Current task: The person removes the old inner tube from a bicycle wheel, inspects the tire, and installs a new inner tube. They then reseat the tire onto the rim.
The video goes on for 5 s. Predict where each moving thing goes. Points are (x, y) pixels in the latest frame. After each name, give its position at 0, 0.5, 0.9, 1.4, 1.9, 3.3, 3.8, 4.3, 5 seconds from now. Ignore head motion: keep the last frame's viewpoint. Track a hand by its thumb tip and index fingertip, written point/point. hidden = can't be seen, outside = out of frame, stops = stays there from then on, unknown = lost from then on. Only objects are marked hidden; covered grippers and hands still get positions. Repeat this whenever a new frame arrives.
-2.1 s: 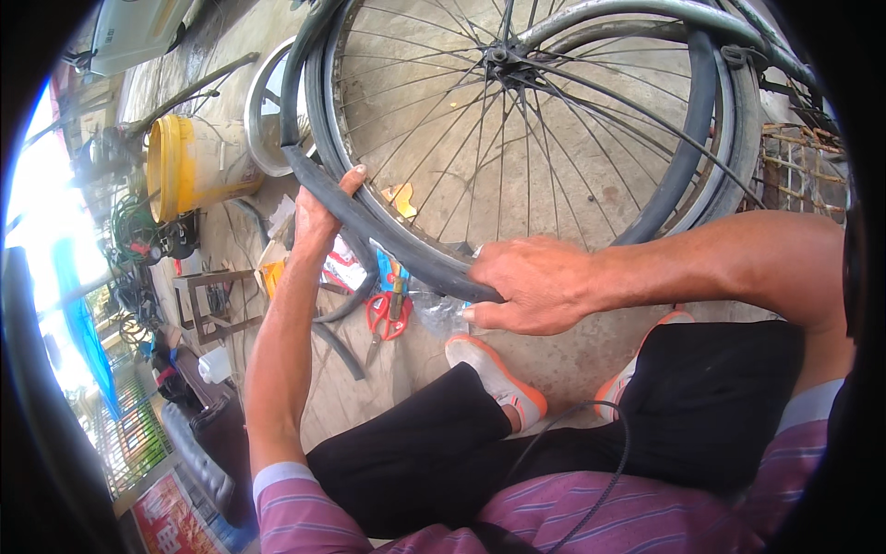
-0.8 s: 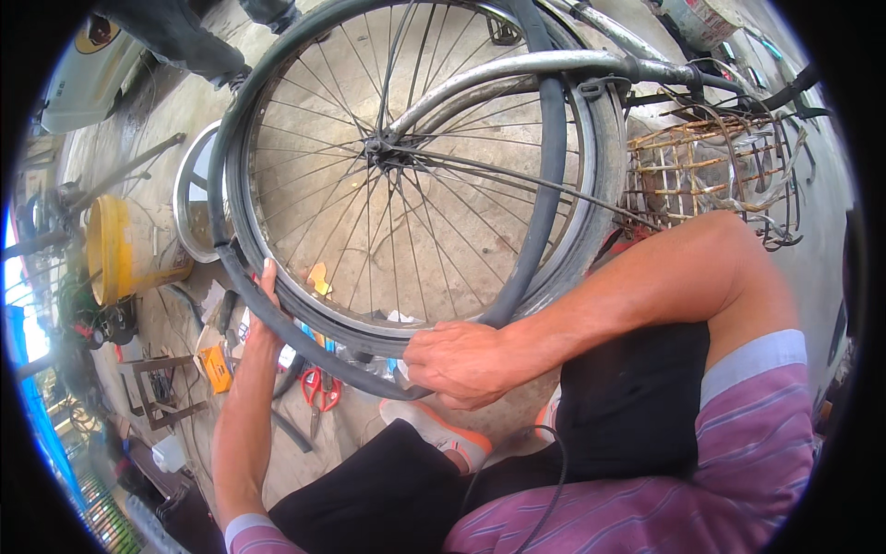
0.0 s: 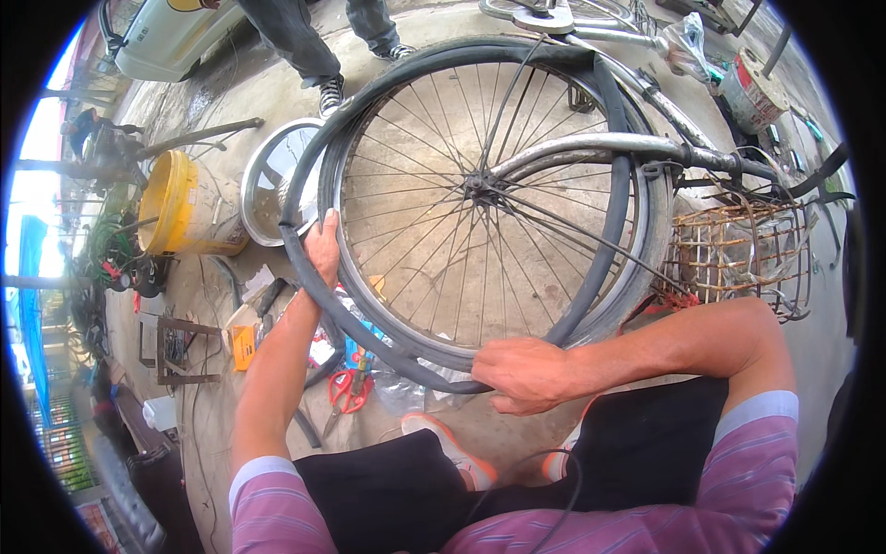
black rubber inner tube: (381, 352) (394, 332) (397, 323) (399, 381) (395, 324) (387, 352) (394, 318) (400, 315) (419, 312)
left hand: (329, 210)/(337, 226) (337, 180)/(327, 193) (343, 161)/(347, 181) (351, 262)/(369, 277) (343, 191)/(330, 201) (335, 190)/(343, 204) (349, 138)/(336, 140) (356, 119)/(357, 134) (360, 113)/(358, 135)
right hand: (499, 399)/(492, 382) (502, 391)/(495, 372) (497, 391)/(497, 364) (516, 391)/(514, 372) (514, 383)/(517, 359) (535, 377)/(535, 357) (544, 367)/(538, 351) (546, 371)/(541, 353) (567, 374)/(564, 349)

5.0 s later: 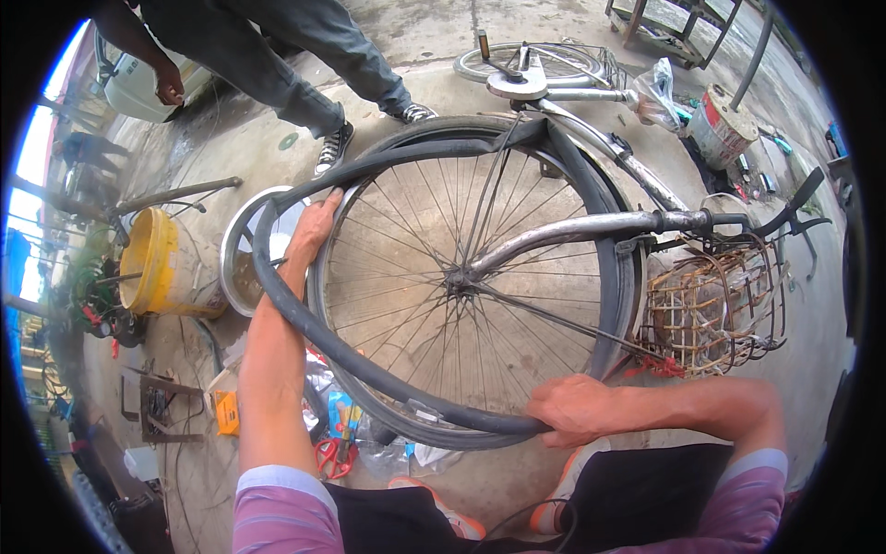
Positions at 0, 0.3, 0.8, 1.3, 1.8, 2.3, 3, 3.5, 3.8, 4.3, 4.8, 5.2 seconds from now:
black rubber inner tube: (401, 392) (398, 424) (410, 425) (398, 456) (393, 474) (391, 478) (392, 473) (388, 434) (370, 381) (374, 410) (379, 413) (368, 402)
spoked bicycle wheel with tire: (461, 280) (458, 278) (462, 273) (463, 260) (461, 259) (456, 264) (467, 272) stops
left hand: (337, 190)/(334, 210) (306, 264)/(320, 280) (316, 265)/(322, 276) (335, 349)/(337, 351) (349, 369)/(342, 376) (332, 388)/(337, 375) (348, 375)/(343, 383) (305, 356)/(309, 357) (288, 340)/(285, 330) (303, 352)/(275, 314) (324, 372)/(319, 335) (306, 345)/(307, 328)
right hand: (547, 440)/(543, 417) (571, 427)/(569, 398) (570, 430)/(568, 411) (538, 456)/(530, 442) (530, 479)/(519, 467) (518, 479)/(513, 472) (527, 476)/(519, 465) (504, 454)/(498, 430) (494, 434)/(498, 405) (549, 262)/(548, 242) (611, 195)/(618, 185) (611, 187)/(616, 183)

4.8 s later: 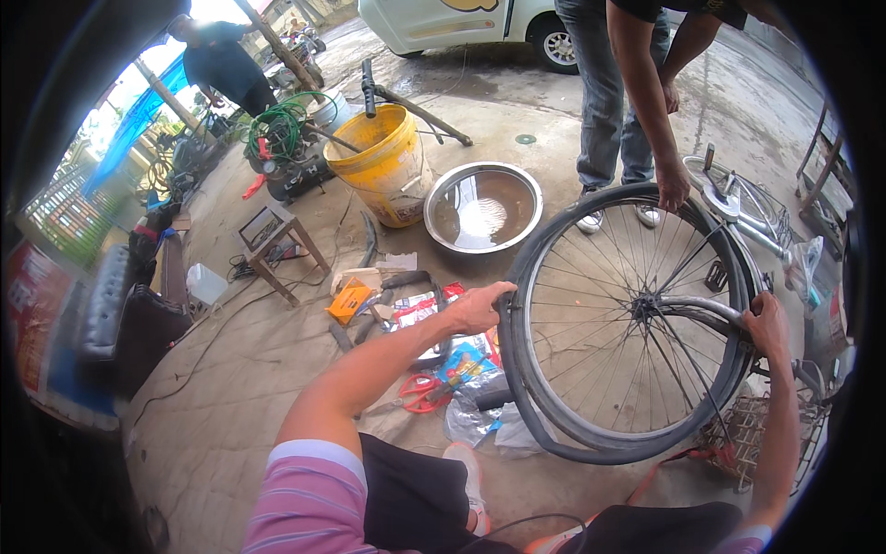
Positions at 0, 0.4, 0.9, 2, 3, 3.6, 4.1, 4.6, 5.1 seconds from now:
black rubber inner tube: (515, 374) (522, 356) (525, 348) (573, 374) (589, 370) (582, 371) (585, 346) (577, 379) (571, 408)
left hand: (497, 316)/(513, 287) (504, 285)/(510, 276) (515, 277)/(522, 269) (534, 334)/(537, 333) (557, 332)/(566, 329) (552, 348)/(563, 340) (525, 305)/(512, 317) (546, 417)/(526, 429) (521, 322)/(519, 332)
right hand: (752, 315)/(759, 311) (756, 308)/(759, 309) (726, 296)/(732, 304) (793, 256)/(794, 262) (625, 359)/(627, 335) (596, 393)/(591, 389) (600, 373)/(595, 370) (596, 405)/(585, 388) (590, 438)/(579, 408)

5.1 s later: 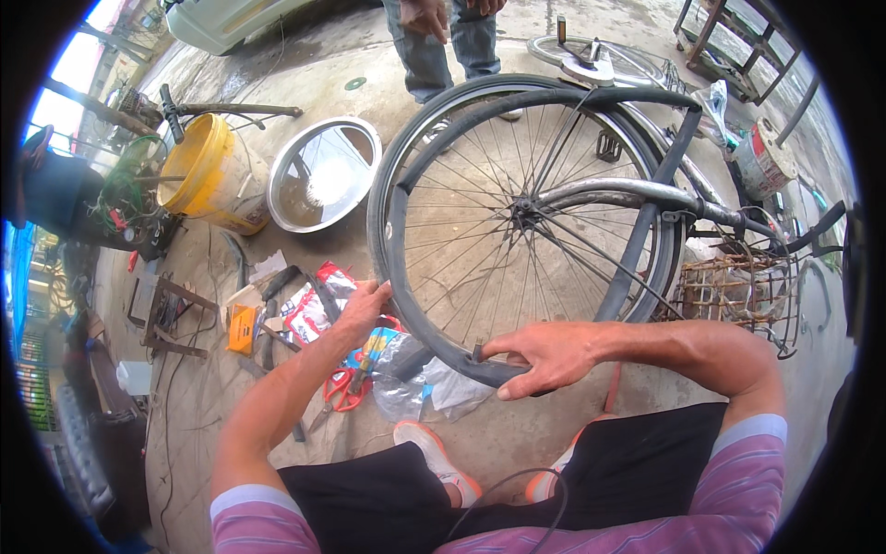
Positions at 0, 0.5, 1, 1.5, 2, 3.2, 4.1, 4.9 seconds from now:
black rubber inner tube: (471, 367) (462, 369) (453, 388) (453, 394) (457, 399) (470, 361) (470, 363) (468, 368)
left hand: (393, 282)/(399, 292) (391, 292)/(400, 305) (400, 305)/(403, 314) (421, 334)/(425, 355) (380, 268)/(386, 282) (447, 351)/(452, 365) (416, 372)/(410, 361) (426, 394)/(426, 383)
right hand: (504, 396)/(485, 358) (499, 397)/(465, 355) (501, 408)/(458, 372) (503, 412)/(461, 380) (507, 415)/(461, 386) (507, 372)/(495, 346) (508, 363)/(499, 342) (517, 383)/(512, 367)

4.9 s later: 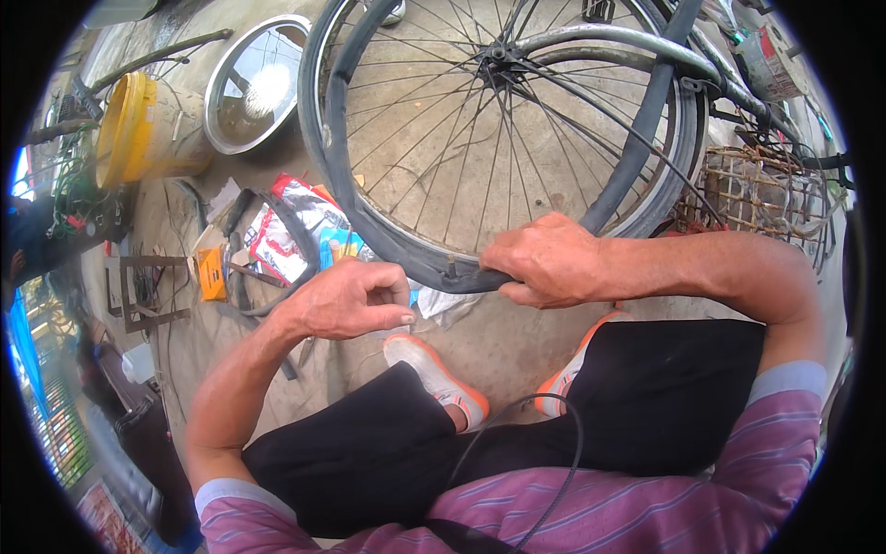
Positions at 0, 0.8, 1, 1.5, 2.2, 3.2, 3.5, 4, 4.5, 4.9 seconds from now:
black rubber inner tube: (450, 274) (454, 262) (452, 261) (453, 263) (404, 240) (400, 217) (396, 220) (392, 220) (390, 213) (389, 222)
short black rubber strip: (391, 276) (391, 276) (391, 276) (399, 267) (340, 253) (314, 213) (298, 215) (296, 221) (299, 211) (307, 173)
left hand: (402, 316)/(401, 301) (399, 245)/(400, 220) (391, 276)/(385, 266) (397, 283)/(384, 269) (355, 277)/(368, 268) (363, 216)/(354, 223) (340, 230)/(335, 226) (334, 231)/(330, 223) (342, 230)/(340, 225) (333, 184)/(318, 177)
right hand: (513, 287)/(504, 268) (510, 281)/(507, 266) (511, 280)/(509, 263) (510, 281)/(510, 261) (457, 266)/(437, 241) (453, 242)/(446, 221) (450, 248)/(441, 226) (448, 248)/(440, 227) (446, 247)/(439, 223) (456, 274)/(437, 232)

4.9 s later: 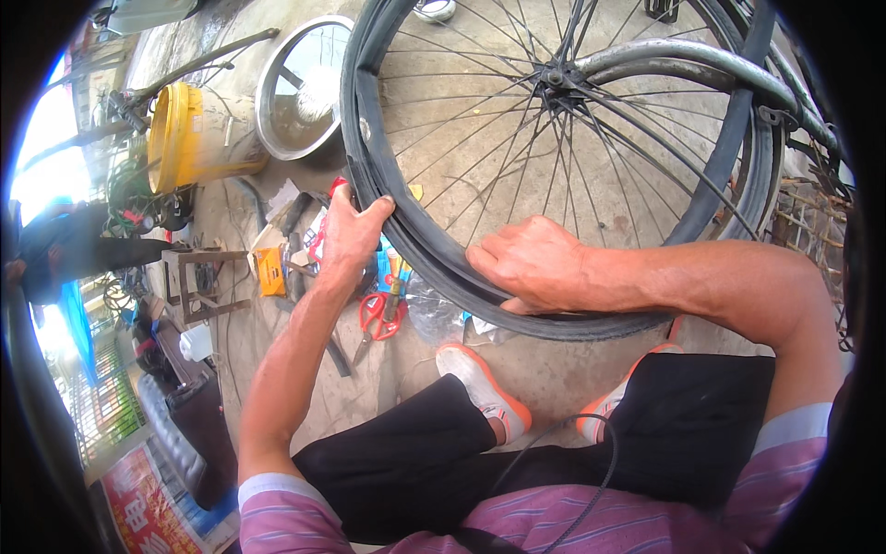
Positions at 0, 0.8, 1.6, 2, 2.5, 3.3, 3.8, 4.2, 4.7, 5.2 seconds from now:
black rubber inner tube: (443, 247) (462, 263) (462, 257) (448, 247) (444, 247) (459, 229) (498, 277) (513, 245) (514, 267) (524, 277)
short black rubber strip: (360, 191) (363, 160) (343, 132) (319, 143) (337, 152) (362, 210) hidden hidden hidden (403, 245)
left hand: (387, 203)/(372, 193) (385, 178)/(377, 174) (355, 156)/(353, 147) (350, 169)/(348, 161) (360, 157)/(344, 159) (370, 220)/(365, 220) (419, 258)/(415, 242) (471, 254)/(468, 226) (470, 303)/(484, 246) (480, 279)/(491, 259)
right hand: (509, 302)/(491, 261) (515, 292)/(499, 248) (505, 291)/(493, 251) (511, 299)/(506, 261) (497, 276)/(479, 245) (486, 254)/(471, 223) (559, 287)/(539, 248) (585, 259)/(565, 245) (584, 287)/(574, 273) (588, 293)/(567, 285)

